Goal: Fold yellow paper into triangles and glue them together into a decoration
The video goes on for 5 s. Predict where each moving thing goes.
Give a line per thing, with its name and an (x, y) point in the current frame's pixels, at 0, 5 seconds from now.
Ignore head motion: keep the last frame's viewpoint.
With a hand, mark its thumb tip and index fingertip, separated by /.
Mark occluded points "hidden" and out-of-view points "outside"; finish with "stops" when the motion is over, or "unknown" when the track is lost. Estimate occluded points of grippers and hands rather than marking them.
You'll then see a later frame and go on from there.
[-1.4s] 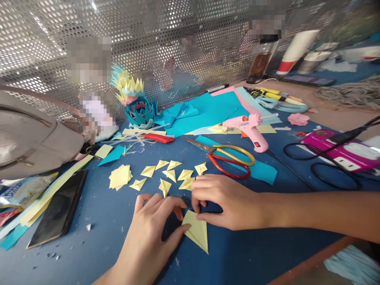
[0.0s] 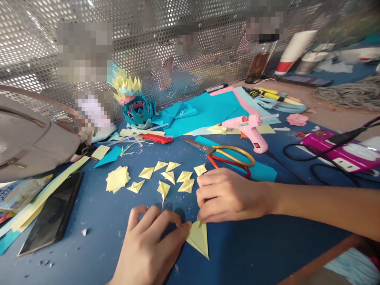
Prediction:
creased yellow paper square: (198, 237) (194, 230)
left hand: (178, 224)/(191, 226) (193, 259)/(203, 246)
right hand: (202, 221)/(202, 218) (191, 222)/(186, 209)

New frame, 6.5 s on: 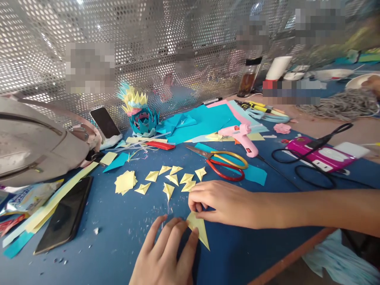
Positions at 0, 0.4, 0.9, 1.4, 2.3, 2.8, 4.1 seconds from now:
left hand: (184, 246)/(198, 232) (186, 237)/(198, 229) (189, 230)/(198, 227) (195, 233)/(194, 235) (189, 223)/(194, 211) (186, 226)/(194, 227) (187, 217)/(187, 218)
right hand: (196, 215)/(199, 215) (197, 215)/(197, 216) (199, 204)/(197, 214) (206, 215)/(207, 220) (198, 219)/(201, 216) (204, 229)/(203, 220) (193, 214)/(200, 214)

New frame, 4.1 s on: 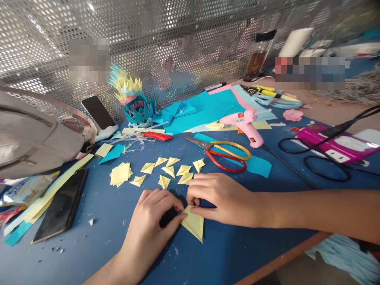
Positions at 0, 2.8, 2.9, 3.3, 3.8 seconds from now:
left hand: (183, 210)/(182, 211) (182, 242)/(191, 222) (182, 242)/(191, 222) (177, 238)/(190, 223) (186, 212)/(191, 217)
right hand: (189, 206)/(196, 207) (201, 215)/(202, 213) (200, 213)/(202, 213) (192, 214)/(195, 210) (203, 222)/(202, 217)

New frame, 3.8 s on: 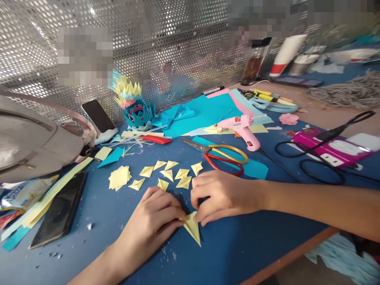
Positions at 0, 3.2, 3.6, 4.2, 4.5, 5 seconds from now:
creased yellow paper square: (192, 226) (189, 217) (193, 225) (193, 231) (198, 236) (195, 241)
right hand: (200, 227)/(199, 221) (198, 214)/(198, 215) (198, 230)/(204, 219) (195, 235)/(200, 223) (198, 247)/(200, 227) (196, 242)/(204, 230)

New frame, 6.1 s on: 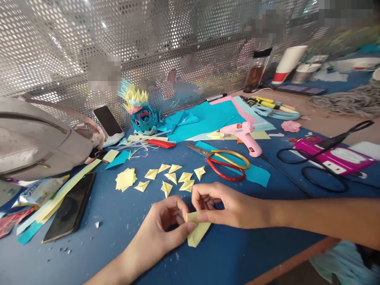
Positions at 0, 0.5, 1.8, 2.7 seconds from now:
creased yellow paper square: (198, 228) (200, 223) (195, 214) (194, 213)
left hand: (199, 219)/(186, 221) (202, 216)/(189, 216) (194, 228)/(197, 238) unknown
right hand: (194, 222)/(202, 214) (194, 217)/(197, 214) (199, 199)/(189, 208) (197, 199)/(188, 197)

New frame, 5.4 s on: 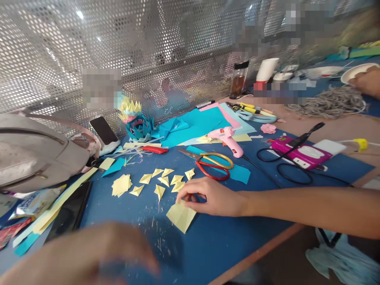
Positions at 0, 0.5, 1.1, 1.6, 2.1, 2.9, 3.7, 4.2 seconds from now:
creased yellow paper square: (182, 215) (174, 196) (137, 164) stops
flat yellow paper square: (107, 163) (107, 163) (100, 168) (118, 200) (147, 241) (174, 231) (176, 217) (177, 218)
right hand: (185, 203)/(178, 204) (176, 189)/(173, 184) (138, 163)/(137, 159) (149, 174)/(152, 176) (164, 201)/(174, 205) (186, 229)/(198, 227) (179, 210)/(186, 212) (180, 211)/(186, 213)

